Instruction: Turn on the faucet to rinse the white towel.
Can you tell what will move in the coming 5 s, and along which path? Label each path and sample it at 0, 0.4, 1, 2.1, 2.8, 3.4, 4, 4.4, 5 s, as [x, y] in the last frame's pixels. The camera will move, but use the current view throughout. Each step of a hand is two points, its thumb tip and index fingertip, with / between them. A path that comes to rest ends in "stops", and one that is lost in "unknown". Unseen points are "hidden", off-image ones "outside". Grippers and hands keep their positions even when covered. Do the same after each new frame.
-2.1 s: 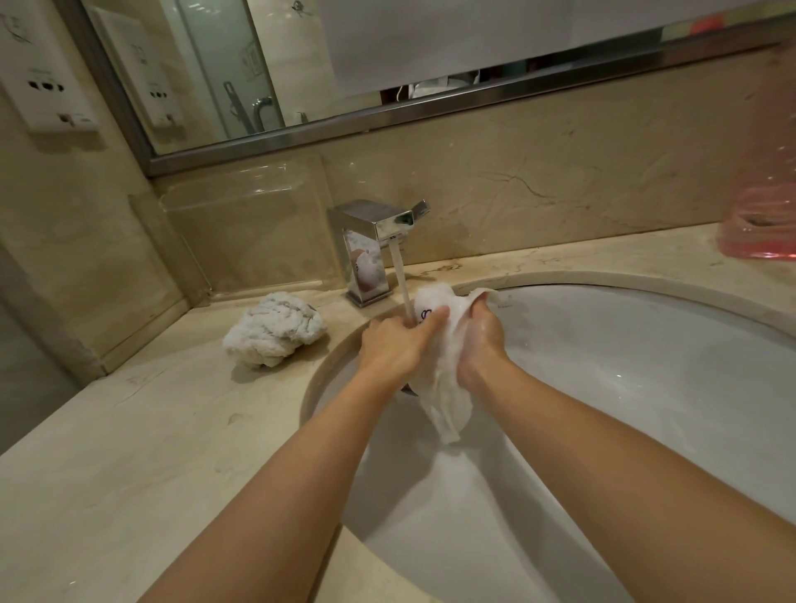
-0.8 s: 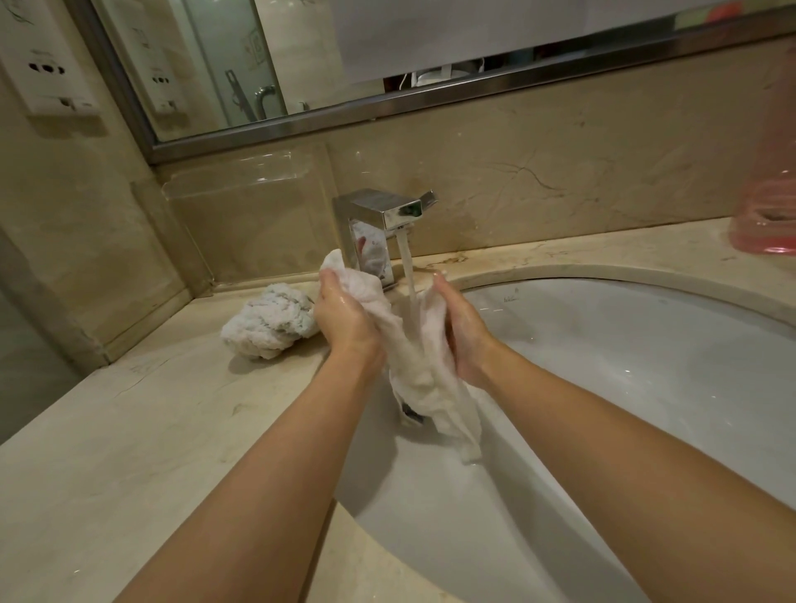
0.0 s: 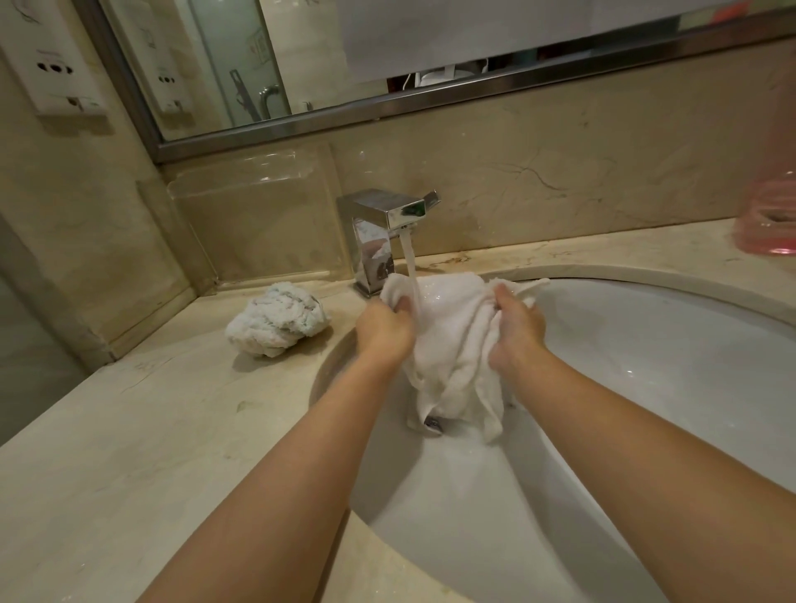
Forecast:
white towel with purple emblem: [454, 348] [452, 361] [449, 346] [433, 355] [410, 327] [404, 330] [407, 281] [400, 287] [396, 304]
left hand: [400, 295]/[394, 303] [404, 263]/[444, 291] [461, 291]/[460, 316] [424, 272]/[438, 290] [363, 257]/[395, 267] [335, 252]/[367, 274] [376, 245]/[415, 264] [363, 244]/[388, 256] [373, 257]/[389, 275]
right hand: [491, 282]/[498, 294] [418, 305]/[439, 292] [466, 254]/[426, 279] [447, 259]/[427, 295] [426, 279]/[411, 299] [409, 363]/[412, 364] [434, 302]/[402, 317] [451, 253]/[412, 296] [439, 284]/[431, 300]

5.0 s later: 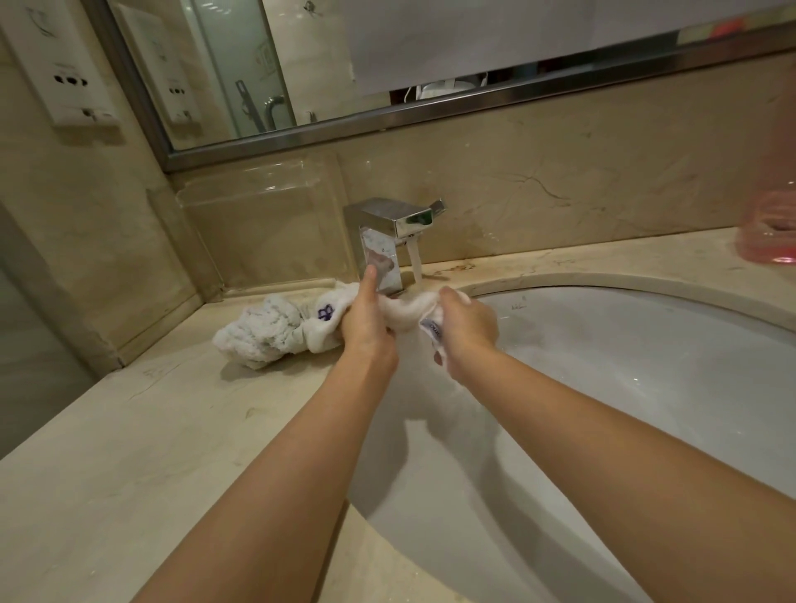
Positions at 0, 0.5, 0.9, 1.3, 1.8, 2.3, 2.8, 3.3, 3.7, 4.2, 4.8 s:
white towel with purple emblem: [400, 311] [427, 303] [456, 343] [439, 346] [427, 332] [430, 354] [427, 352] [447, 347] [439, 352] [421, 330] [394, 301]
left hand: [379, 264]/[394, 282] [449, 302]/[441, 324] [432, 333]/[418, 320] [440, 303]/[415, 300] [372, 278]/[389, 297] [433, 272]/[428, 288] [373, 285]/[393, 301] [441, 333]/[453, 319] [457, 339]/[446, 310] [388, 269]/[394, 270] [356, 265]/[353, 266]
right hand: [443, 292]/[435, 307] [480, 282]/[476, 286] [465, 274]/[452, 284] [464, 254]/[452, 267] [443, 293]/[432, 284] [455, 277]/[413, 295] [398, 309]/[418, 286] [441, 276]/[441, 286] [447, 284]/[436, 293] [425, 280]/[386, 322] [424, 359]/[421, 345]

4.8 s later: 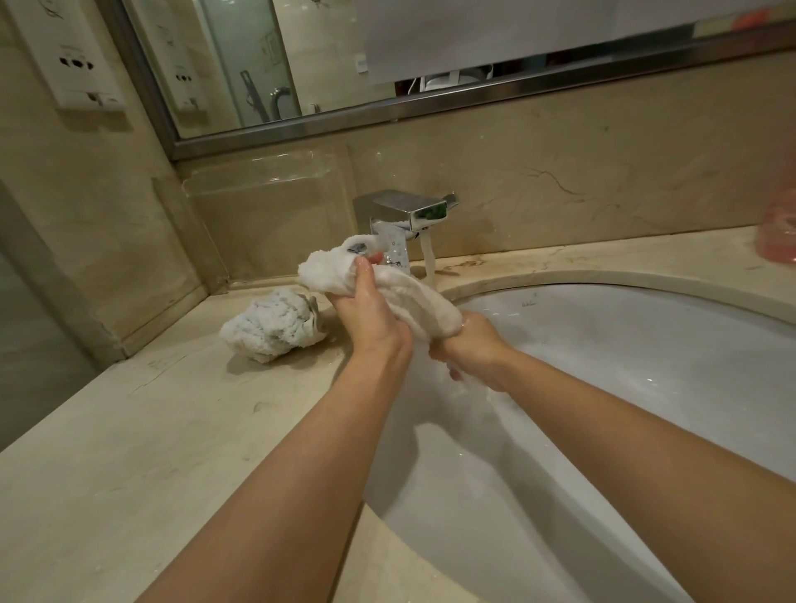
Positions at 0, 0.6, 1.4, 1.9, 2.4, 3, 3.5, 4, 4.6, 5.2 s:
white towel with purple emblem: [404, 296] [406, 305] [457, 309] [459, 311] [479, 329] [439, 330] [429, 326] [426, 322] [451, 327] [439, 335]
left hand: [367, 259]/[363, 260] [374, 252]/[377, 257] [396, 251]/[428, 296] [431, 272]/[427, 261] [483, 366]/[465, 323] [447, 286]/[445, 279] [435, 257]/[419, 247] [395, 279]/[401, 283] [447, 278]/[436, 291] [472, 328]/[435, 289]
right hand: [434, 355]/[432, 342] [409, 362]/[418, 336] [468, 274]/[474, 274] [469, 270]/[470, 276] [467, 294]/[470, 299] [474, 281]/[441, 302] [416, 389]/[404, 365] [457, 348]/[450, 318] [455, 373]/[455, 360] [475, 313]/[455, 291]

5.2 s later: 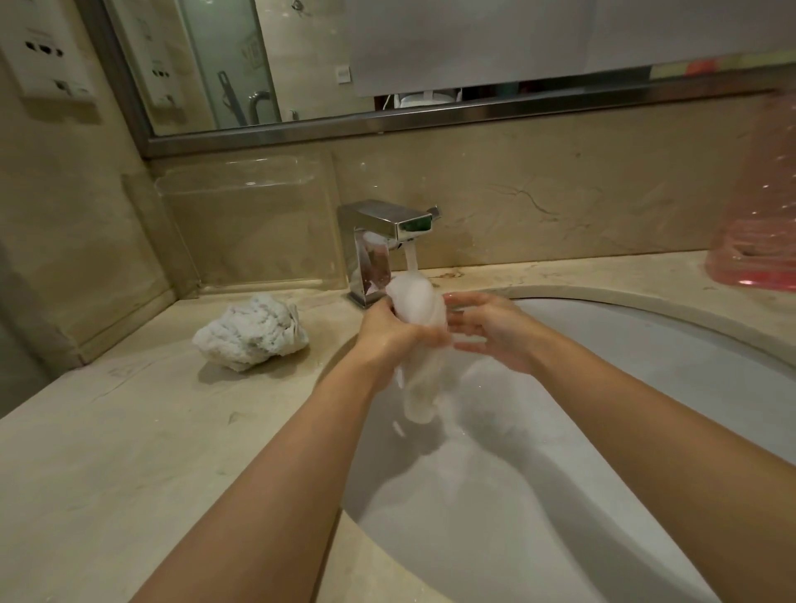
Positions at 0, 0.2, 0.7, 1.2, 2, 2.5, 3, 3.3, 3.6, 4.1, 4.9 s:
white towel with purple emblem: [420, 346] [422, 336] [395, 308] [384, 310] [448, 334] [527, 342] [529, 331] [501, 331] [504, 331] [525, 371] [467, 379]
left hand: [453, 339]/[416, 300] [456, 347]/[414, 293] [391, 263]/[348, 277] [368, 270]/[333, 290] [442, 286]/[416, 258] [489, 360]/[513, 272] [516, 359]/[499, 330] [496, 368]/[497, 358] [500, 369]/[505, 347] [485, 346]/[491, 318] [443, 424]/[455, 405]
right hand: [455, 324]/[436, 302] [473, 309]/[450, 280] [455, 292]/[413, 330] [479, 208]/[446, 218] [437, 361]/[438, 325] [570, 362]/[509, 378] [549, 366]/[555, 337] [525, 350]/[528, 313] [524, 342]/[518, 304] [543, 429]/[492, 408] [494, 373]/[478, 346]

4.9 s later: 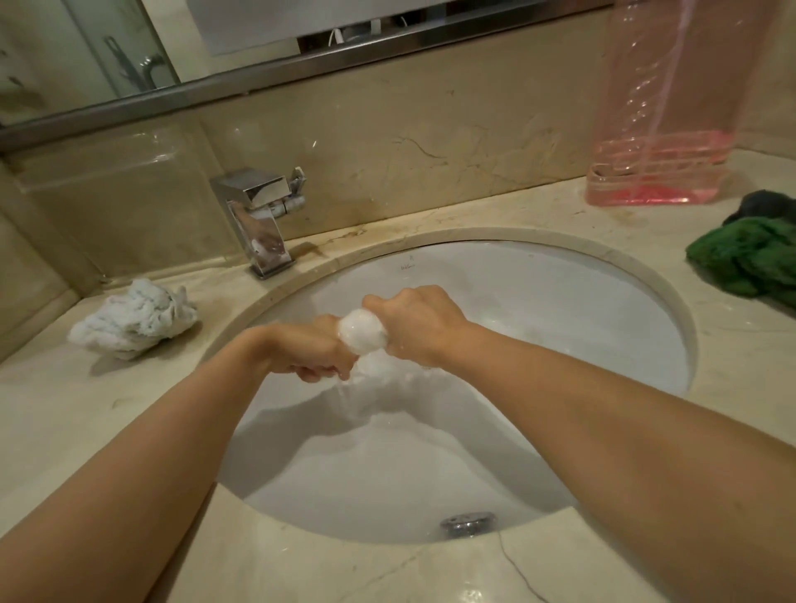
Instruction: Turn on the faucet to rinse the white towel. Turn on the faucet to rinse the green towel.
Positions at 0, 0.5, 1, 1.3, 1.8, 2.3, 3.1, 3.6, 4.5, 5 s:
white towel with purple emblem: [363, 331] [327, 299] [63, 374] [80, 368] stops
green towel: [746, 259] [746, 259] [746, 259] [746, 259] outside [631, 277] [277, 291] [285, 288] [295, 315] [320, 299]
left hand: [341, 376]/[349, 357] [349, 328]/[322, 296] [19, 376]/outside [163, 351]/[191, 336] [551, 394]/[559, 402] [521, 339]/[518, 331] [296, 264]/[294, 278] [275, 277]/[298, 278] [293, 273]/[321, 285] [337, 287]/[311, 286]
right hand: [383, 322]/[368, 298] [349, 322]/[332, 254] [150, 372]/[162, 302] [265, 367]/[248, 368] [647, 298]/[625, 260] [624, 274]/[591, 253] [278, 240]/[301, 199] [328, 267]/[315, 277] [315, 258]/[307, 284] [365, 266]/[349, 283]

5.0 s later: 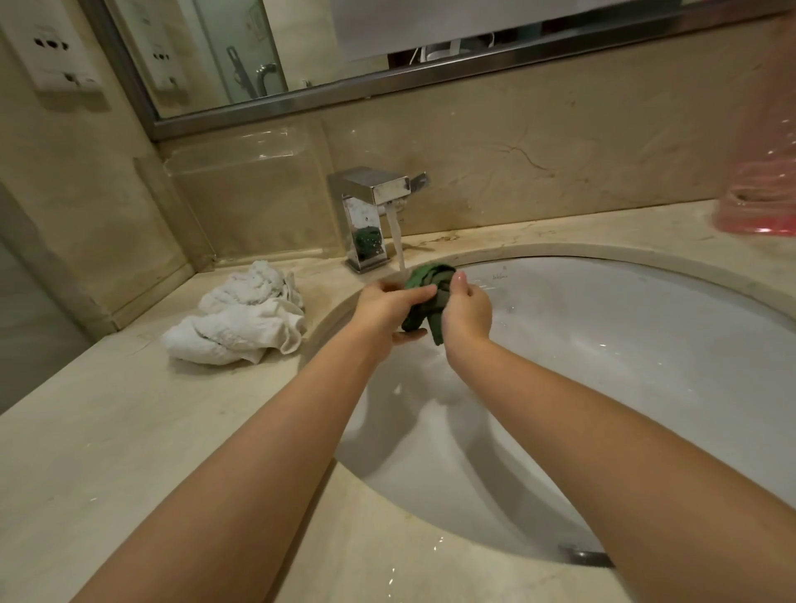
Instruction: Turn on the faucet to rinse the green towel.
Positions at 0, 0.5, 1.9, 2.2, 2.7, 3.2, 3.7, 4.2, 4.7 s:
green towel: [428, 298] [417, 293] [428, 361] [429, 353] [437, 356] [398, 354] [417, 347] [417, 351] [393, 345]
left hand: [436, 289]/[406, 286] [403, 255]/[395, 249] [439, 302]/[420, 303] [426, 290]/[403, 293] [432, 279]/[426, 299] [358, 244]/[367, 252] [372, 267]/[380, 272] [397, 275]/[408, 291] [358, 259]/[378, 271]
right hand: [463, 272]/[443, 287] [423, 286]/[414, 289] [428, 279]/[426, 277] [439, 272]/[437, 268] [428, 275]/[426, 271] [399, 291]/[398, 316] [440, 277]/[428, 284] [435, 273]/[424, 289] [388, 329]/[390, 330]

